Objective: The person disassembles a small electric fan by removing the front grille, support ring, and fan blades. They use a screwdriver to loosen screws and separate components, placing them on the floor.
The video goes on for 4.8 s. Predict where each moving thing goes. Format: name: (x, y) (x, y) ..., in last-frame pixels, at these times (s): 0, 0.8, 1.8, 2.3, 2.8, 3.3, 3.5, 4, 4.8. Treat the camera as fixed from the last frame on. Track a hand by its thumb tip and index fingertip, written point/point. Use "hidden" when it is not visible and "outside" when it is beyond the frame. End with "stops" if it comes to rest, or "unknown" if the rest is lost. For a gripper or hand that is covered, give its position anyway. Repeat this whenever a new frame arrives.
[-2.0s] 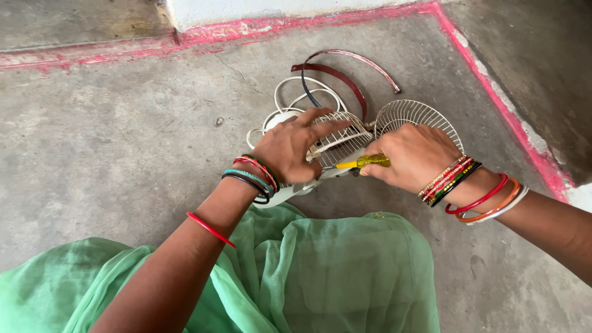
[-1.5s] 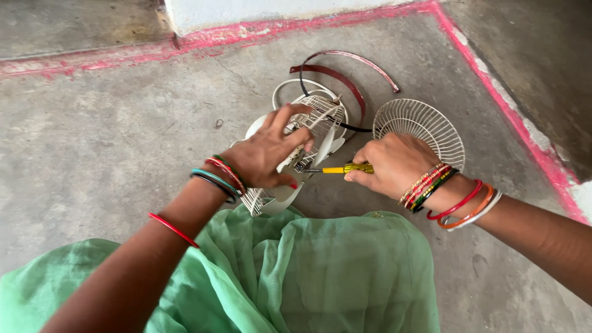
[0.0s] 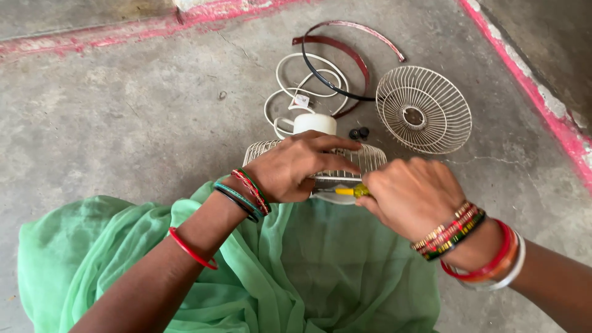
small white electric fan: (315, 155) (305, 176) (325, 173) (326, 167) (328, 168) (327, 168) (327, 167) (323, 165) (328, 164)
translucent yellow screwdriver handle: (364, 191) (360, 209) (383, 210) (381, 207) (396, 202) (388, 195) (387, 191) (387, 190) (385, 187)
metal screwdriver shaft with yellow sleeve: (342, 191) (336, 206) (356, 204) (355, 201) (364, 196) (355, 196) (354, 194) (354, 192) (350, 190)
left hand: (312, 183)/(359, 172) (311, 208)/(290, 200) (300, 218)/(334, 189) (312, 205)/(325, 181) (326, 192)/(325, 182) (323, 192)/(323, 182) (324, 193)/(325, 183) (322, 194)/(325, 178) (325, 193)/(331, 179)
right hand: (364, 206)/(382, 193) (359, 223)/(379, 214) (374, 220)/(396, 217) (371, 217)/(394, 215) (381, 209)/(397, 201) (374, 202)/(387, 199) (374, 198)/(386, 199) (372, 196)/(392, 200) (377, 199)/(390, 198)

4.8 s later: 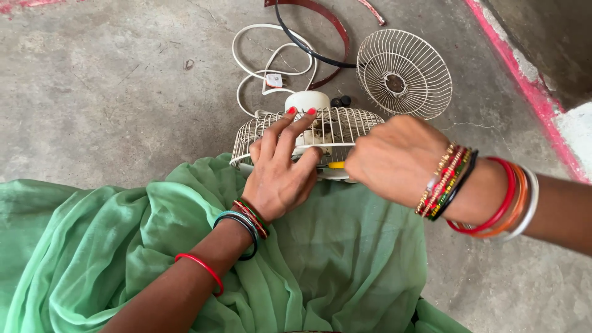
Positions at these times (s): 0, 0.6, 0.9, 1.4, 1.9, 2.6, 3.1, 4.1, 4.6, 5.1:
small white electric fan: (310, 138) (318, 135) (313, 133) (313, 132) (316, 127) (258, 117) (245, 109) stops
translucent yellow screwdriver handle: (372, 159) (370, 157) (372, 159) (374, 162) (372, 149) (368, 127) (345, 144) (344, 104) (375, 85) (376, 96)
metal screwdriver shaft with yellow sleeve: (335, 165) (342, 162) (332, 160) (346, 161) (332, 145) (310, 118) (292, 105) (258, 61) (255, 104) (245, 104)
left hand: (308, 169)/(314, 154) (311, 166)/(317, 150) (310, 164)/(314, 147) (312, 165)/(317, 146) (311, 166)/(317, 146) (231, 124)/(210, 108) (228, 108)/(214, 88) (259, 67)/(286, 73) (249, 123)/(270, 114) (247, 121)/(261, 98)
right hand: (364, 173)/(377, 172) (361, 166)/(388, 164) (362, 167)/(374, 164) (360, 158)/(387, 175) (349, 173)/(356, 172) (349, 132)/(345, 137) (336, 123)/(314, 142) (323, 110)/(312, 95) (354, 103)/(337, 72) (361, 119)/(336, 91)

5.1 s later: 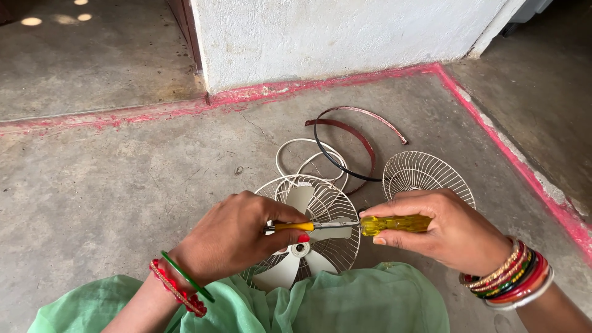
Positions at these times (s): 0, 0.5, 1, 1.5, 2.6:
translucent yellow screwdriver handle: (396, 224) (376, 230) (387, 225) (382, 233) (375, 232)
metal screwdriver shaft with yellow sleeve: (298, 227) (296, 229) (306, 225) (332, 234) (329, 211)
left hand: (299, 240)/(309, 222) (295, 237)/(301, 227) (300, 235)/(309, 226) (329, 241)/(324, 236) (276, 184)/(267, 168)
right hand: (384, 241)/(364, 215) (365, 249)/(345, 222) (380, 242)/(360, 224) (366, 250)/(351, 235) (359, 233)/(355, 233)

